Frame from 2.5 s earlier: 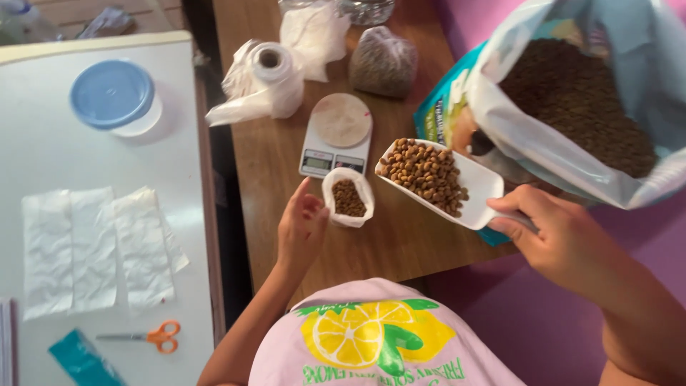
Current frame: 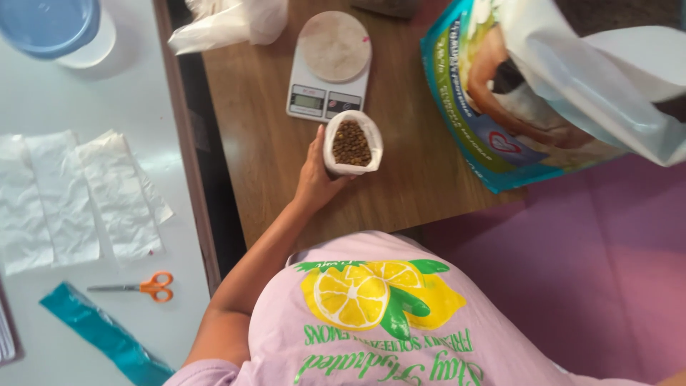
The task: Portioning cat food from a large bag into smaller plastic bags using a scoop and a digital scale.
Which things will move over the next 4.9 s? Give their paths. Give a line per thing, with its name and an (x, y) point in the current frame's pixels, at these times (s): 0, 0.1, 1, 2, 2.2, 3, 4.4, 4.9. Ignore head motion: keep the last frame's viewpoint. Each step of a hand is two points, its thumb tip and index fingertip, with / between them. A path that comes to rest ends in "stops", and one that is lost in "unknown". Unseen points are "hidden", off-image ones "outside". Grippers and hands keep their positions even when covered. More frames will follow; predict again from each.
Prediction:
white plastic scoop: hidden (625, 71) (636, 9) (629, 75) (517, 116) (386, 150) hidden hidden
left hand: (354, 179)/(319, 127) (352, 179)/(320, 128) (348, 177)/(330, 140) (349, 175)/(329, 136) (349, 175)/(329, 132) (352, 181)/(322, 129) (368, 171)/(373, 158) (350, 113)/(368, 86)

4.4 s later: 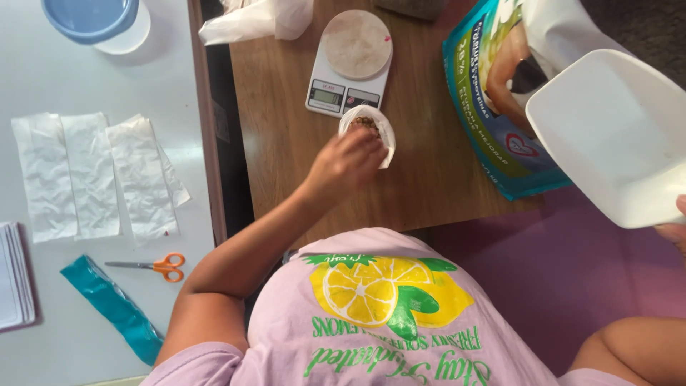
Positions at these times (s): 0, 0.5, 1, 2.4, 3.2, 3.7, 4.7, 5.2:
white plastic scoop: hidden hidden hidden (442, 0) outside outside (457, 19) hidden
small open plastic bag of kibble: (368, 134) (356, 150) (383, 148) (350, 91) (357, 82) (360, 95) (369, 94) (369, 94)
white digital kitchen scale: (350, 64) (351, 71) (357, 145) stops
left hand: (379, 164)/(385, 151) (367, 111)/(386, 86) (398, 178)/(377, 154) (347, 206)/(344, 180) (319, 79)/(324, 78) (314, 66)/(315, 59) (296, 71)/(294, 65) (347, 162)/(319, 117)

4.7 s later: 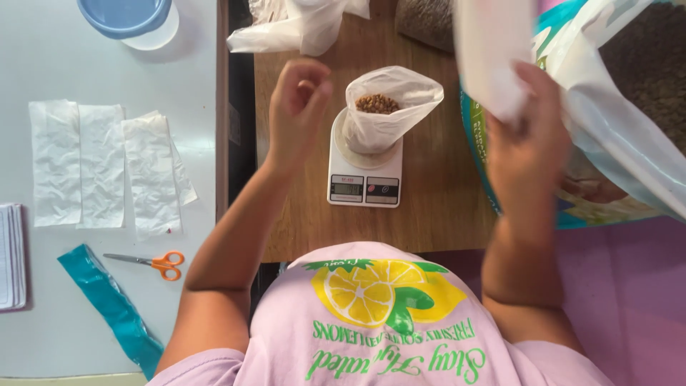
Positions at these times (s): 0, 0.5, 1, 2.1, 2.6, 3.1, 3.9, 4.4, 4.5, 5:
white plastic scoop: (493, 54) hidden hidden outside outside (649, 107) (472, 100) (446, 89) (448, 84) outside
left hand: (328, 83)/(327, 78) (358, 175)/(337, 127) (350, 168)/(339, 130) (346, 165)/(341, 131) (340, 149)/(330, 116) (393, 121)/(382, 124) (384, 69)/(372, 80) (386, 63)/(375, 77) (387, 63)/(376, 78) (319, 88)/(318, 89)

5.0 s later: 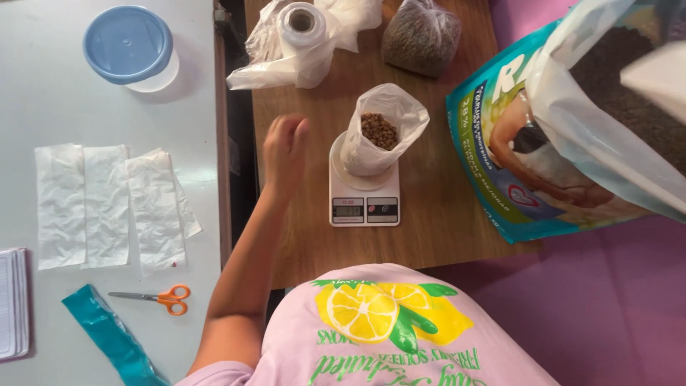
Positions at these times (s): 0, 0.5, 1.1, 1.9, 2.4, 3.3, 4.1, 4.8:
white plastic scoop: (659, 75) (572, 114) (597, 99) (652, 118) (504, 130) (409, 115) (638, 130) (563, 97)
small open plastic bag of kibble: (383, 131) (383, 131) (383, 131) (383, 131) (383, 131) (368, 128) (376, 132) (376, 132)
left hand: (306, 121)/(305, 122) (286, 178)/(262, 161) (287, 179)/(263, 161) (284, 180)/(260, 159) (283, 179)/(261, 158) (351, 96)/(340, 108) (302, 162)/(295, 180) (308, 180)/(308, 186)
right hand: (640, 122)/(635, 114) (569, 135)/(573, 131) (618, 132)/(612, 137) (675, 183)/(685, 174) (548, 187)/(546, 170) (453, 129)/(447, 126) (684, 148)/(685, 148) (592, 119)/(575, 116)

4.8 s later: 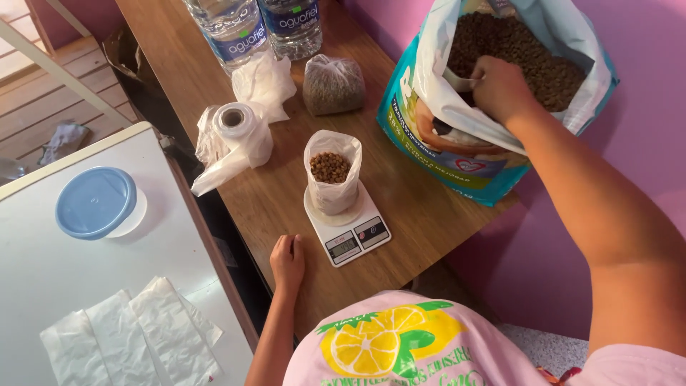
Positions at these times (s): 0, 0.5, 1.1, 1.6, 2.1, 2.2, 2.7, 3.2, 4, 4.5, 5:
white plastic scoop: (459, 79) (515, 43) (527, 67) (438, 122) (386, 151) (383, 149) (355, 147) (386, 107) (335, 99) (392, 90) (376, 116)
small open plastic bag of kibble: (332, 170) (332, 170) (332, 170) (332, 170) (332, 170) (332, 170) (331, 173) (332, 167) (332, 178) (335, 173) (339, 183)
left hand: (296, 239)/(299, 244) (297, 240)/(299, 247) (299, 241)/(301, 246) (298, 241)/(300, 247) (280, 213)/(286, 222) (290, 168)/(287, 186) (302, 156)/(297, 169) (301, 147)/(287, 173) (302, 173)/(297, 186) (331, 201)/(293, 144) (313, 167)/(321, 183)
right hand: (488, 85)/(476, 89) (547, 71)/(546, 68) (568, 100)/(567, 95) (491, 152)/(484, 143) (433, 164)/(427, 162) (427, 159)/(421, 157) (401, 137)/(403, 149) (426, 129)/(408, 113) (359, 142)/(359, 115) (363, 151)/(372, 119) (341, 164)/(355, 170)

